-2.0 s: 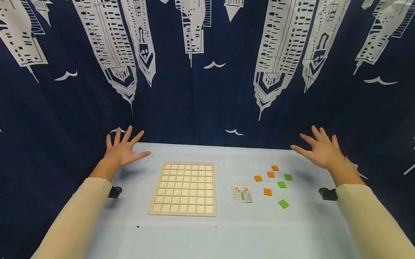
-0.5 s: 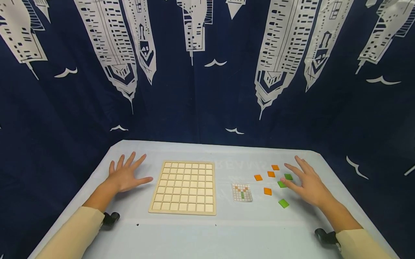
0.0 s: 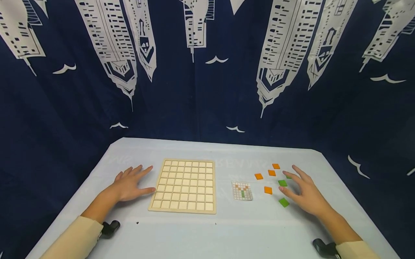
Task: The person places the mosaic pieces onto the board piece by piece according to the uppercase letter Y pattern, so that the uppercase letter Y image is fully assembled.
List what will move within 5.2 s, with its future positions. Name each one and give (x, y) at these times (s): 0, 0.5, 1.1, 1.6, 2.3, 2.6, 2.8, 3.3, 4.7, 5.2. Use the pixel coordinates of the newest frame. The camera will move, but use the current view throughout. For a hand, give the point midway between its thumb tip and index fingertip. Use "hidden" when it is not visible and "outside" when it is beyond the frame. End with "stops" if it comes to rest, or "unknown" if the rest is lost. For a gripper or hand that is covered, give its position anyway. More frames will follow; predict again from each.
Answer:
left hand: (158, 178) (161, 189) stops
right hand: (286, 180) (284, 184) (284, 192) (283, 198) (285, 203) (287, 203) (288, 204) (290, 204) (287, 203) (282, 200)

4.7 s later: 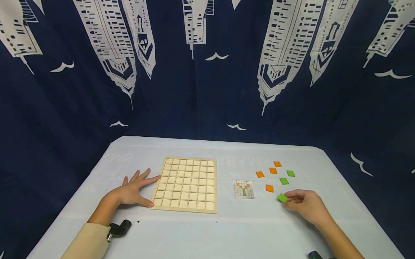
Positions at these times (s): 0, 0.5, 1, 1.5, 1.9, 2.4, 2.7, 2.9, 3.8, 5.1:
green square mosaic tile: (283, 198) (279, 196) (268, 198) (257, 200) (248, 201) (237, 200) (229, 199) (225, 199) (211, 196) (191, 193)
right hand: (289, 201) (284, 199) (273, 201) (262, 202) (253, 204) (243, 204) (235, 204) (232, 203) (218, 200) (198, 196)

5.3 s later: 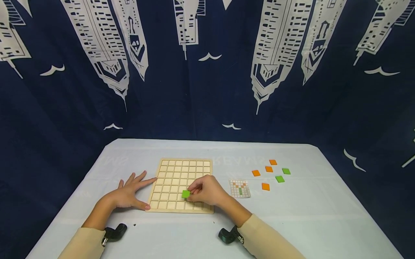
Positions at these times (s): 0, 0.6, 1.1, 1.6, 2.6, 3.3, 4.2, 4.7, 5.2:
right hand: (193, 197) (188, 197) (187, 198) (187, 198) (193, 195) (213, 190) (243, 185) (263, 182) (279, 177)

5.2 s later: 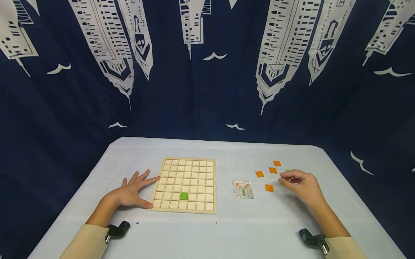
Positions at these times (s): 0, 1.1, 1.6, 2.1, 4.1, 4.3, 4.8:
right hand: (283, 178) (298, 171) (298, 172) (295, 173) stops

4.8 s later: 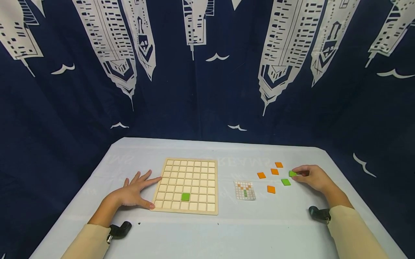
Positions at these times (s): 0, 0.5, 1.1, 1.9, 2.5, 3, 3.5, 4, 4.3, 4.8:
green square mosaic tile: (292, 173) (292, 174) (293, 174) (287, 177) (282, 181) (276, 183) (267, 187) (259, 190) (250, 192) (237, 193)
right hand: (297, 176) (296, 176) (296, 176) (290, 179) (285, 183) (280, 186) (272, 189) (264, 193) (256, 195) (243, 196)

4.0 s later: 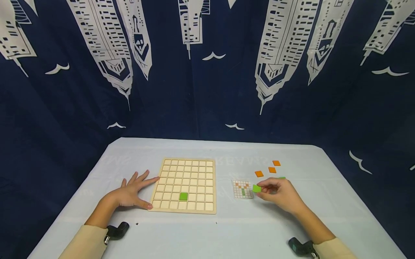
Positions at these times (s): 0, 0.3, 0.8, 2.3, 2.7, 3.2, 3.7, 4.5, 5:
green square mosaic tile: (257, 189) (248, 190) (235, 192) (206, 190) (201, 188) (193, 187) (188, 186) (185, 187) (185, 188)
right hand: (261, 191) (254, 194) (240, 195) (211, 192) (206, 191) (198, 190) (193, 189) (189, 189) (189, 189)

